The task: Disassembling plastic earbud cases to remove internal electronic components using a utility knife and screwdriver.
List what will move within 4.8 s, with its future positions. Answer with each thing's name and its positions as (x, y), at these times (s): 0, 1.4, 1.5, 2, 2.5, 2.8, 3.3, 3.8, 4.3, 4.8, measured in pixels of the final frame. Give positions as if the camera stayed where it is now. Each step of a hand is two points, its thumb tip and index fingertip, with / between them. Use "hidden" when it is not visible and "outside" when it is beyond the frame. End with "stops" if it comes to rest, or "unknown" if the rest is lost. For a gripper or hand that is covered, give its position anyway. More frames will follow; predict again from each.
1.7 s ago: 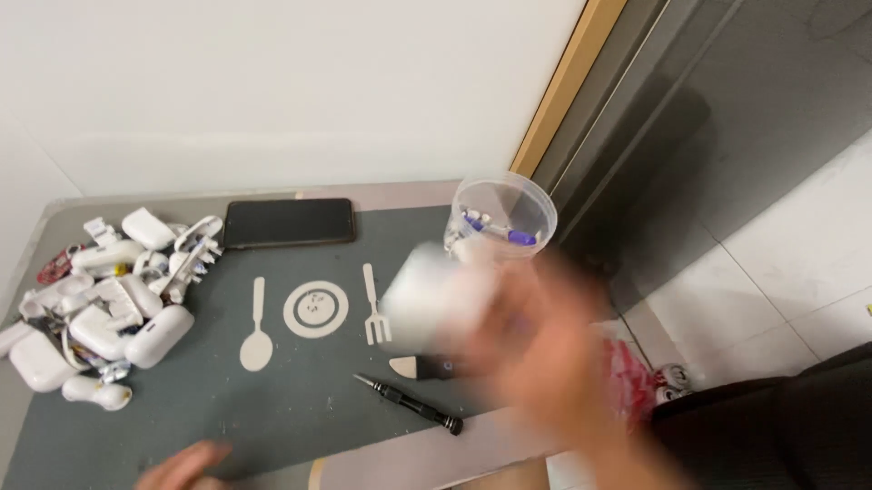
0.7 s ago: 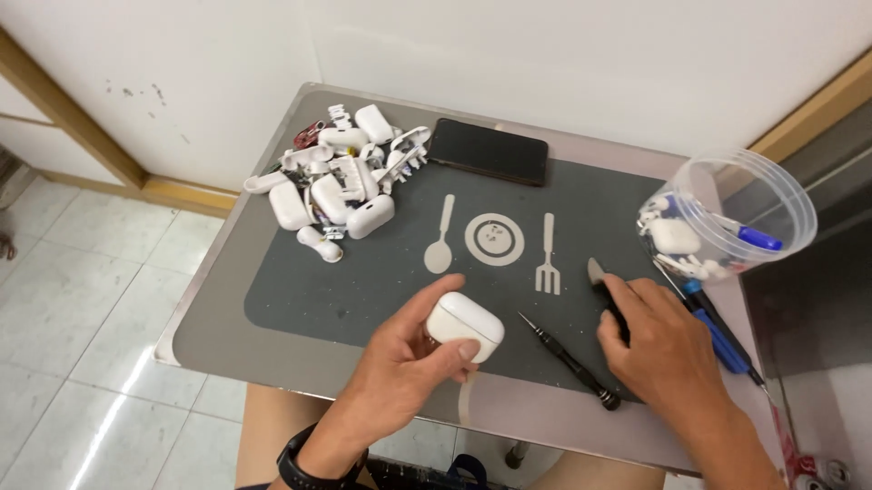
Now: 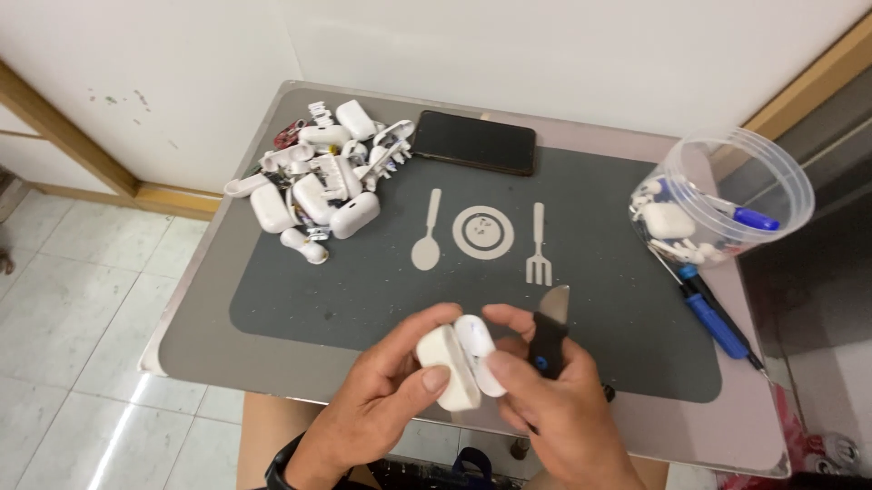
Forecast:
white earbud case shell: (450, 366) (466, 365) (463, 358) (452, 335) (417, 312) (400, 327) (320, 302) (302, 153) (331, 140) (332, 146)
black-handled prying knife: (549, 340) (502, 413) (502, 409) (481, 374) (590, 298) (601, 305) stops
left hand: (442, 371)/(458, 313) (478, 389)/(486, 338) (478, 379)/(483, 334) (467, 339)/(449, 308) (410, 292)/(425, 269) (399, 282)/(431, 282) (333, 311)/(325, 270) (315, 152)/(294, 164) (364, 179)/(354, 163) (465, 359)/(469, 295)
right hand: (491, 363)/(486, 317) (484, 421)/(475, 421) (484, 410)/(500, 437) (478, 382)/(497, 398) (582, 310)/(595, 282) (502, 350)/(494, 305) (456, 349)/(461, 318) (457, 351)/(462, 318) (453, 357)/(466, 306) (456, 361)/(479, 306)

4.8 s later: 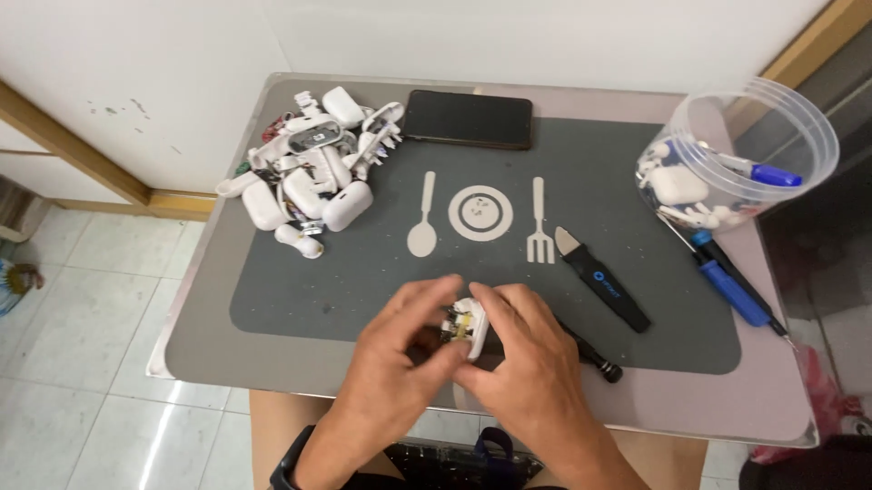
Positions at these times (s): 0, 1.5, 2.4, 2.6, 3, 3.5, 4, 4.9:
black-handled prying knife: (602, 280) (602, 280) (548, 342) (459, 354) (455, 356) (443, 346) (448, 351) (413, 402)
white earbud case lid: hidden (472, 304) (392, 300) (392, 309) (395, 309) (397, 309) (406, 319) (377, 316)
left hand: (463, 345)/(462, 280) (481, 321)/(475, 285) (385, 281)/(412, 251) (372, 275)/(403, 258) (377, 282)/(404, 262) (388, 291)/(410, 269) (399, 294)/(426, 271) (358, 268)/(390, 276)
right hand: (455, 348)/(475, 290) (482, 334)/(481, 299) (540, 351)/(547, 311) (454, 373)/(449, 345) (449, 367)/(454, 339) (445, 363)/(453, 334) (447, 366)/(461, 375) (389, 351)/(380, 392)

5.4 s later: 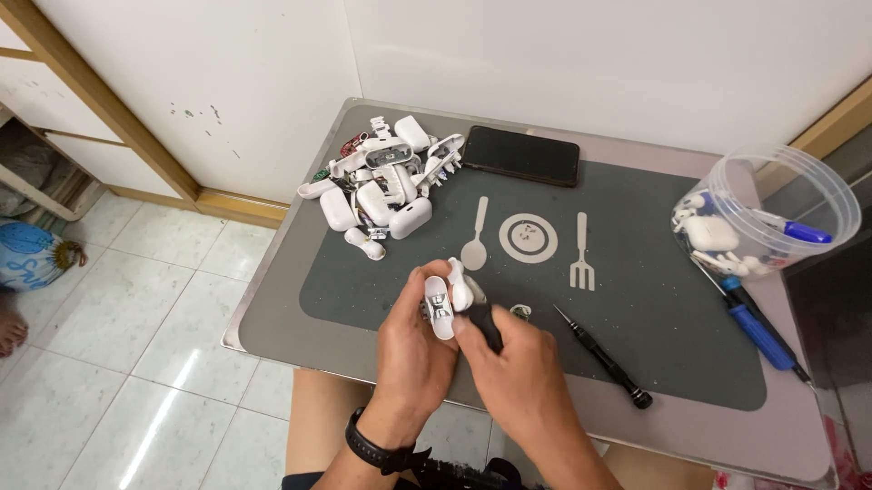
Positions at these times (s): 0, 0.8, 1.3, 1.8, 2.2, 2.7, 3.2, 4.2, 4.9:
black-handled prying knife: (484, 324) (692, 344) (731, 317) (740, 320) (735, 324) (679, 335) (650, 295) stops
black precision screwdriver: (604, 358) (604, 358) (604, 358) (604, 358) (604, 358) (604, 358) (604, 358) (678, 360) (646, 346)
white case insert with green circuit board: (519, 314) (519, 314) (519, 314) (519, 314) (519, 314) (520, 331) (519, 332) (552, 352) (554, 354)
white earbud case lid: (439, 308) hidden hidden hidden hidden hidden (429, 151) stops
white plastic lid liner: (459, 284) (459, 142) stops
left hand: (428, 270)/(452, 275) (468, 262)/(459, 239) (408, 157)/(428, 161) (433, 94)/(445, 89) (517, 349)/(500, 278) (518, 347)/(517, 306) (507, 332)/(516, 293) (548, 363)/(550, 337) (549, 365)/(553, 342)
right hand: (460, 325)/(501, 358) (662, 344)/(666, 347) (706, 308)/(695, 354) (715, 314)/(696, 338) (711, 322)/(716, 298) (666, 339)/(674, 312) (603, 367)/(620, 338) (669, 366)/(666, 320) (633, 337)/(653, 312)

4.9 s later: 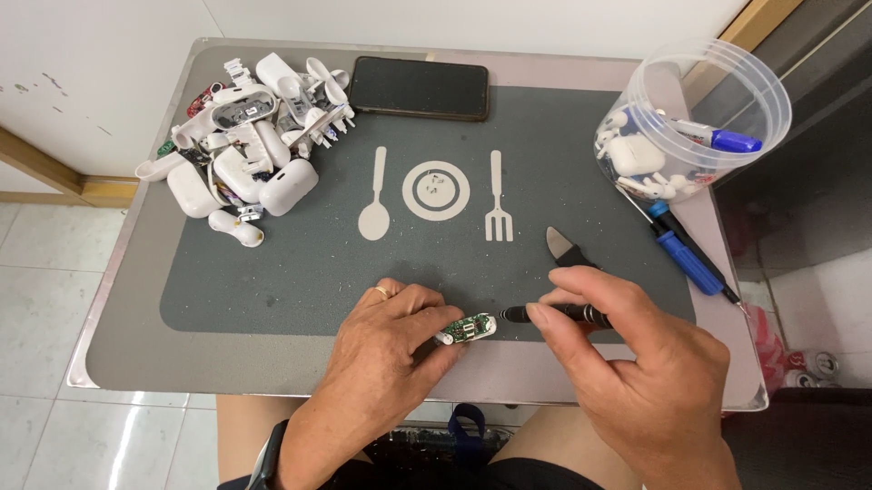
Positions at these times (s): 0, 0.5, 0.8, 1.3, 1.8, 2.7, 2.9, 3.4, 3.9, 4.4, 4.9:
black precision screwdriver: (559, 313) (554, 313) (555, 309) (551, 309) (554, 309) (549, 310) (543, 303) hidden hidden hidden (508, 298)
right hand: (543, 304)/(561, 274) (536, 301)/(552, 279) (527, 296)/(540, 281) (527, 296)/(540, 281) (528, 297)/(539, 280) (521, 297)/(536, 286) (501, 265)/(552, 318) (495, 272)/(487, 282) (504, 297)/(462, 263) (479, 287)/(485, 284) (484, 306)/(443, 243)

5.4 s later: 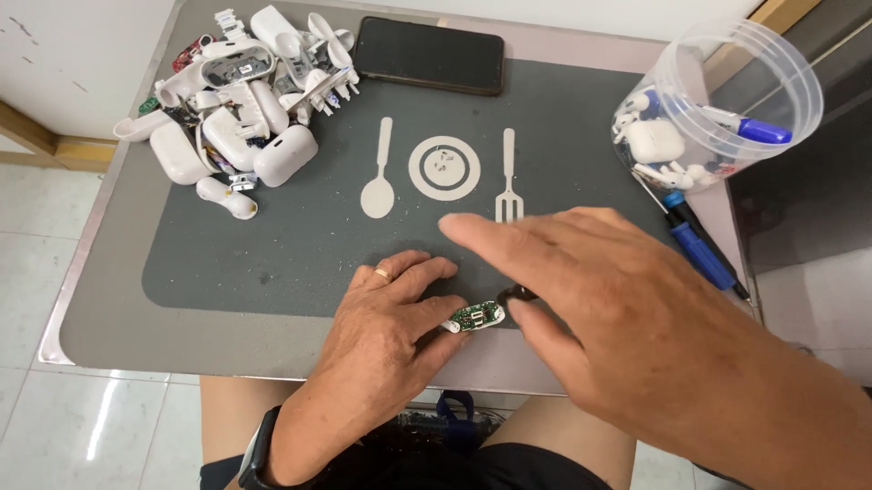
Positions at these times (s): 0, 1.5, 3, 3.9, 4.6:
black precision screwdriver: (519, 293) (505, 305) (528, 290) (515, 301) (535, 286)
left hand: (465, 332)/(463, 307) (460, 327)/(459, 308) (458, 324)/(470, 289) stops
right hand: (517, 298)/(457, 230) (512, 314)/(441, 255) (486, 288)/(471, 240) (517, 309)/(452, 236) (519, 291)/(470, 221)

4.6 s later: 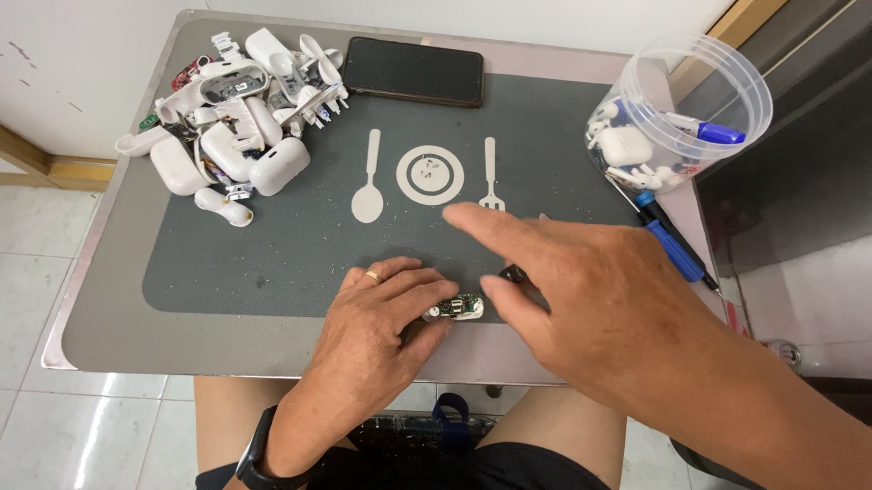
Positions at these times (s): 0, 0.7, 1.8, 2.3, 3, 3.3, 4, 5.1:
black precision screwdriver: (514, 275) (520, 275) (542, 282) (525, 268) stops
white case insert with green circuit board: (455, 308) (460, 305) (455, 310) (453, 309) (457, 325) (450, 318) (440, 293) (438, 294)
left hand: (448, 320)/(455, 286) (463, 317)/(454, 278) (374, 207)/(356, 231) (448, 317)/(443, 288) (450, 334)/(456, 309) (442, 324)/(446, 308) (417, 300)/(426, 284) (418, 311)/(418, 270)
right hand: (499, 280)/(452, 217) (518, 287)/(469, 208) (543, 288)/(552, 260) (504, 314)/(512, 298) (466, 342)/(460, 314) (463, 336)/(454, 310) (456, 304)/(455, 259) (453, 312)/(455, 264)

